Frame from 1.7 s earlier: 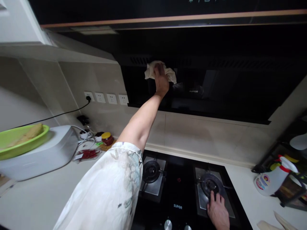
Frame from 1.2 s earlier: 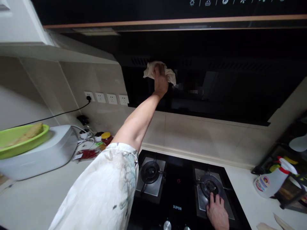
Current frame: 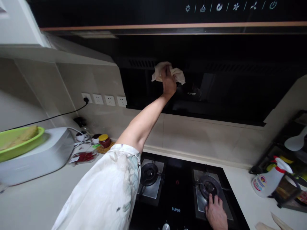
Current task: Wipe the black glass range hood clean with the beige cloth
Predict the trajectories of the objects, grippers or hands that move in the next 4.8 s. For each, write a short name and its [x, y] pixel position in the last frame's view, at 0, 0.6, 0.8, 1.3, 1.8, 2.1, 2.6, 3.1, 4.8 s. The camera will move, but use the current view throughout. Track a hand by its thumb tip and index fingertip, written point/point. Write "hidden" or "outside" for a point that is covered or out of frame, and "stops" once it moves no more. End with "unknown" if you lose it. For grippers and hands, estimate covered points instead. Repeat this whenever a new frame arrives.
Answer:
beige cloth: [168, 72] [168, 69] [169, 75] [166, 74] [169, 75] [173, 70] [175, 70] [179, 70] [140, 63]
left hand: [172, 74]/[171, 62] [172, 76]/[169, 62] [174, 80]/[170, 67] [170, 80]/[170, 69] [176, 79]/[173, 68] [177, 76]/[178, 64] [179, 77]/[181, 65] [181, 78]/[186, 66] [157, 56]/[150, 59]

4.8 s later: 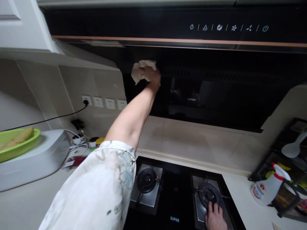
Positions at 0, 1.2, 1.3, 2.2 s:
beige cloth: [143, 70] [108, 56] [105, 55] [109, 57]

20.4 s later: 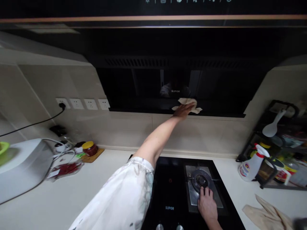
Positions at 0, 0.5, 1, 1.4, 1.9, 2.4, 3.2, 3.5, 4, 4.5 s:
beige cloth: [188, 105] [147, 105] [166, 147] [162, 157] [163, 159] [171, 162] [169, 175] [172, 172] [166, 165] [175, 175]
left hand: [188, 111]/[196, 107] [150, 105]/[150, 105] [162, 143]/[162, 138] [162, 157]/[163, 148] [162, 163]/[163, 149] [160, 156]/[160, 153] [161, 155]/[162, 158] [163, 156]/[166, 160] [164, 159]/[167, 155] [170, 171]/[171, 169]
right hand: [204, 197]/[202, 187] [199, 195]/[200, 185] [189, 156]/[177, 154] [173, 172]/[173, 153] [174, 168]/[174, 158] unknown

